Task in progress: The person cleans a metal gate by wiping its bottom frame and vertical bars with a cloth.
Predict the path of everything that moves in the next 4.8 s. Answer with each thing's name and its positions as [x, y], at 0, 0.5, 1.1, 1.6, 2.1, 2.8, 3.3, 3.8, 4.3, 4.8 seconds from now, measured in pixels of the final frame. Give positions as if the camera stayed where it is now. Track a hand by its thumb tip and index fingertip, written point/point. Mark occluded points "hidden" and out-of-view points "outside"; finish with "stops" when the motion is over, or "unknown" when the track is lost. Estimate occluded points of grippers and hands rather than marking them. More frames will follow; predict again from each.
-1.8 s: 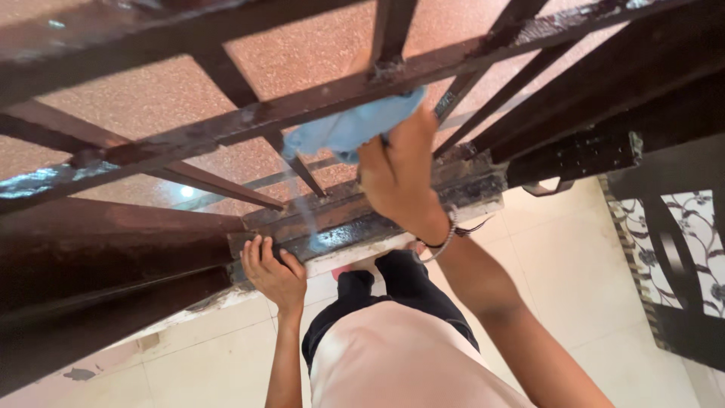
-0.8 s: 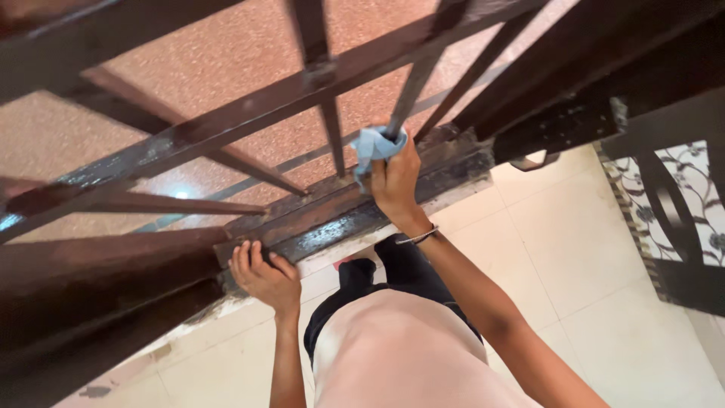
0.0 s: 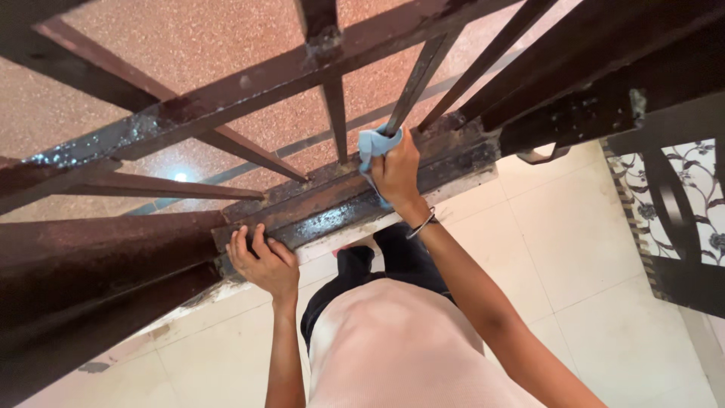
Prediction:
blue cloth: [377, 145] [432, 113] [472, 83] [556, 111] [575, 42] [460, 132] [483, 122] [467, 133] [479, 135] [487, 146]
left hand: [266, 238]/[260, 226] [267, 238]/[262, 227] [266, 240]/[261, 228] [264, 241]/[259, 228] [267, 242]/[262, 229] [268, 240]/[263, 228] [267, 238]/[261, 226] [273, 236]/[267, 224] [275, 237]/[268, 224] [283, 237]/[278, 224]
right hand: [374, 140]/[375, 131] [429, 112]/[436, 91] [465, 88]/[483, 58] [466, 95]/[480, 77] [592, 6]/outside [468, 144]/[485, 115] [485, 135]/[489, 109] [469, 159]/[469, 127] [488, 148]/[492, 130] [499, 174]/[491, 154]

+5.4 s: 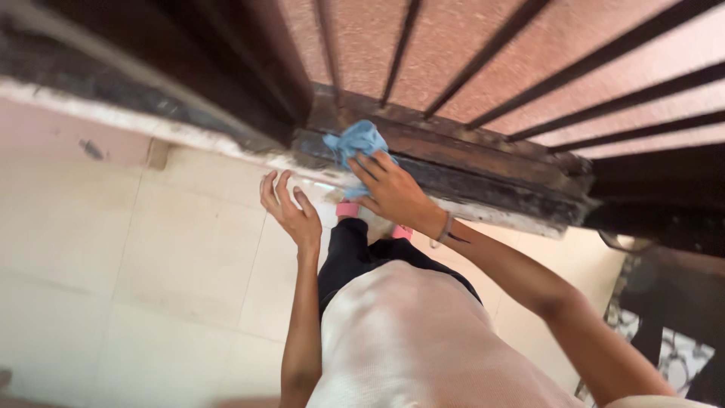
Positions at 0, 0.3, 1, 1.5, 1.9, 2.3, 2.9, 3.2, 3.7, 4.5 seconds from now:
blue cloth: [358, 145] [316, 136] [358, 145] [336, 120] [354, 132] [354, 129] [444, 150] [543, 168] [467, 160] [484, 182]
left hand: [295, 189]/[289, 173] [268, 232]/[255, 218] [315, 188]/[296, 161] [326, 192]/[304, 162] [330, 192]/[308, 161] [330, 189]/[305, 160] [312, 175]/[303, 157] [301, 159]/[289, 156] [305, 161]/[284, 155] [306, 163]/[296, 164]
right hand: [359, 203]/[352, 161] [321, 172]/[302, 148] [373, 186]/[359, 174] [327, 141]/[323, 102] [343, 166]/[342, 121] [350, 153]/[359, 106] [438, 166]/[443, 130] [523, 179]/[544, 147] [446, 172]/[466, 139] [475, 207]/[471, 180]

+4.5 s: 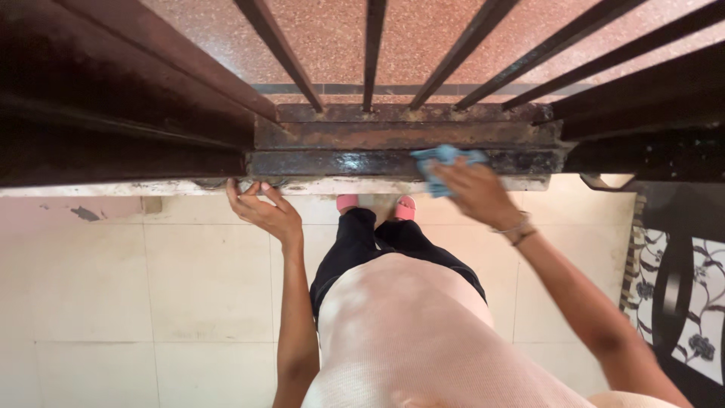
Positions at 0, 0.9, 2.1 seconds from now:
blue cloth: [445, 164] [316, 170] [281, 142]
left hand: [263, 184]/[255, 186] [261, 190]/[255, 190] [267, 206]/[233, 202]
right hand: [443, 190]/[431, 165] [334, 198]/[307, 175] [288, 178]/[272, 132]

